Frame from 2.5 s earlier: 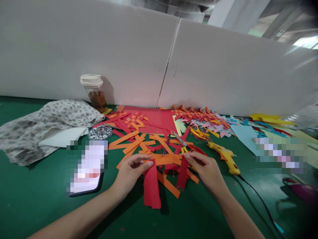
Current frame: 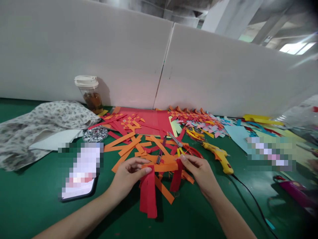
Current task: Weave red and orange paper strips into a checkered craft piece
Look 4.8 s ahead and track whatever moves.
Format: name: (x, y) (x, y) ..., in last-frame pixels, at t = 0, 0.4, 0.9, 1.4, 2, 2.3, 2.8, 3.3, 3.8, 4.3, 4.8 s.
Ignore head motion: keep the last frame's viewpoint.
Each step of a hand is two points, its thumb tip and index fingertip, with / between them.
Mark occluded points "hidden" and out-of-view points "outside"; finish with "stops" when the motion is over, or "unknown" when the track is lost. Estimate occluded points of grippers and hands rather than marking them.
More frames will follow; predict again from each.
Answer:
red and orange woven paper piece: (149, 188) (149, 188) (149, 188) (148, 187) (149, 189) (149, 191) (148, 193) (149, 195) (150, 189) (149, 201) (148, 195)
red paper strip: (177, 176) (177, 177) (176, 176) (176, 173) (177, 174) (178, 174) (176, 175) (170, 176) (175, 188) (155, 201) (156, 199)
left hand: (149, 169)/(148, 164) (150, 169)/(148, 165) (150, 169)/(147, 164) (149, 168)/(147, 164) (150, 170)/(148, 169) (151, 171)/(149, 171) (151, 172)/(148, 171) (152, 174)/(149, 173) (154, 175)/(152, 173) (157, 176)/(153, 174) (154, 176)/(150, 174)
right hand: (180, 157)/(173, 159) (179, 158)/(173, 158) (180, 158)/(174, 159) (183, 156)/(176, 155) (182, 156)/(175, 158) (183, 157)/(176, 160) (182, 157)/(175, 159) (169, 165)/(166, 165) (172, 175)/(170, 174) (168, 171)/(162, 168) (159, 173)/(158, 169)

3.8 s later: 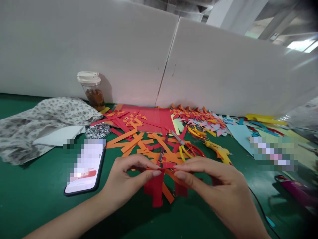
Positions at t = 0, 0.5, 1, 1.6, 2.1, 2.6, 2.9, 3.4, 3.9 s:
red and orange woven paper piece: (155, 185) (153, 197) (151, 191) (152, 191) (152, 190) (153, 187) (151, 187) (152, 183) (152, 183)
red paper strip: (180, 185) (159, 197) (159, 195) (159, 196) (159, 195) (159, 191) (157, 191) (159, 188) (159, 187)
left hand: (158, 172)/(157, 170) (162, 173)/(157, 170) (157, 173)/(153, 170) (156, 172)/(152, 170) (156, 171)/(152, 169) (156, 173)/(153, 165) (156, 174)/(153, 165) (154, 166)/(153, 168) (154, 165)/(153, 167)
right hand: (177, 172)/(175, 170) (172, 168)/(166, 165) (162, 170)/(161, 166) (161, 170)/(160, 168) (163, 167)/(158, 167) (160, 173)/(160, 169) (160, 173)/(159, 169) (161, 171)/(160, 166) (161, 170)/(158, 165)

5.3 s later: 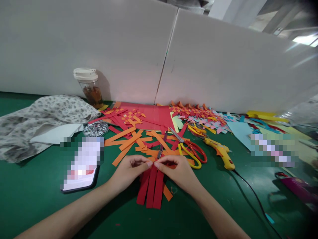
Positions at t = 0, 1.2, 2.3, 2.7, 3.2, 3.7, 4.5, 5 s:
red and orange woven paper piece: (152, 183) (152, 181) (152, 181) (150, 186) (156, 196) (156, 182) (150, 148) (155, 156)
orange paper strip: (167, 192) (167, 192) (167, 192) (167, 192) (167, 192) (164, 188) (161, 184) (182, 142)
left hand: (152, 163)/(153, 166) (152, 165)/(151, 164) (152, 164)/(151, 164) (153, 165)/(153, 169) (153, 174)/(154, 178) (149, 164)/(146, 170) (135, 146)/(133, 152) (141, 151)/(139, 158)
right hand: (156, 164)/(155, 166) (160, 164)/(157, 164) (159, 162)/(157, 162) (156, 164)/(155, 162) (157, 171)/(157, 174) (163, 158)/(163, 151) (152, 179)/(158, 172) (180, 144)/(176, 146)

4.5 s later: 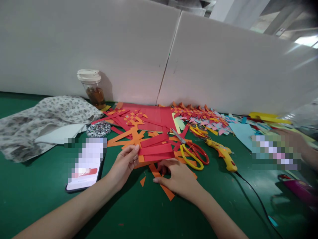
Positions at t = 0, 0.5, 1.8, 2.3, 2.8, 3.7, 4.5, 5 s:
red and orange woven paper piece: (153, 149) (158, 158) (162, 178) (159, 173) (159, 169) (161, 167) (154, 146) (154, 147)
orange paper strip: (164, 185) (185, 144) (173, 152) (169, 158) (169, 157) (170, 158) (183, 139) (182, 140)
left hand: (138, 147)/(136, 153) (144, 152)/(142, 159) (157, 170)/(158, 173) (155, 164)/(154, 168) (153, 163)/(153, 161) (153, 172)/(159, 166) (144, 155)/(144, 145) (145, 156)/(146, 146)
right hand: (155, 180)/(160, 173) (182, 145)/(178, 148) (164, 161)/(170, 158) (160, 168)/(165, 160) (160, 167)/(163, 160) (161, 167)/(164, 160) (182, 145)/(179, 147) unknown

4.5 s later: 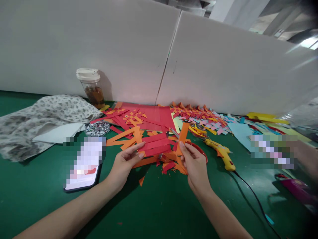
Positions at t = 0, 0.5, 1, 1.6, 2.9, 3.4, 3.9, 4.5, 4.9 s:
orange paper strip: (182, 139) (181, 140) (180, 141) (171, 148) (160, 164) (157, 162) (156, 162) (155, 163) (157, 160)
left hand: (143, 155)/(143, 144) (144, 155)/(145, 145) (147, 159)/(148, 146) (147, 160)/(149, 148) (144, 157)/(145, 145) (145, 160)/(146, 146) (146, 159)/(147, 146) (148, 159)/(150, 147) (150, 163)/(152, 150)

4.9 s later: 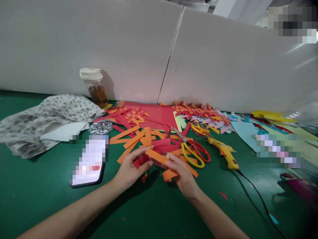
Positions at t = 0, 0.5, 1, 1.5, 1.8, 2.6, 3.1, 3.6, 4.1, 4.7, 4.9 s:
red and orange woven paper piece: (156, 149) (155, 150) (157, 152) (159, 155) (160, 155) (158, 156) (158, 156) (157, 156) (157, 158) (154, 159) (154, 159)
orange paper strip: (159, 158) (188, 138) (170, 143) (184, 153) (183, 153) (178, 163) (178, 162) (179, 163) (181, 162) (172, 154) (171, 153)
left hand: (152, 161)/(154, 148) (148, 156)/(152, 147) (149, 158)/(153, 150) (149, 159)/(155, 152) (149, 160)/(155, 153) (149, 160)/(154, 156) (149, 159)/(153, 155) (150, 158)/(144, 156) (150, 160)/(150, 154) stops
right hand: (166, 159)/(169, 167) (190, 144)/(188, 147) (173, 149)/(171, 142) (172, 149)/(176, 148) (174, 150)/(176, 150) (167, 156)/(164, 150) (170, 154)/(164, 148) (169, 155)/(166, 151) (168, 154)/(169, 156) (161, 166)/(162, 169) (161, 166)/(160, 168)

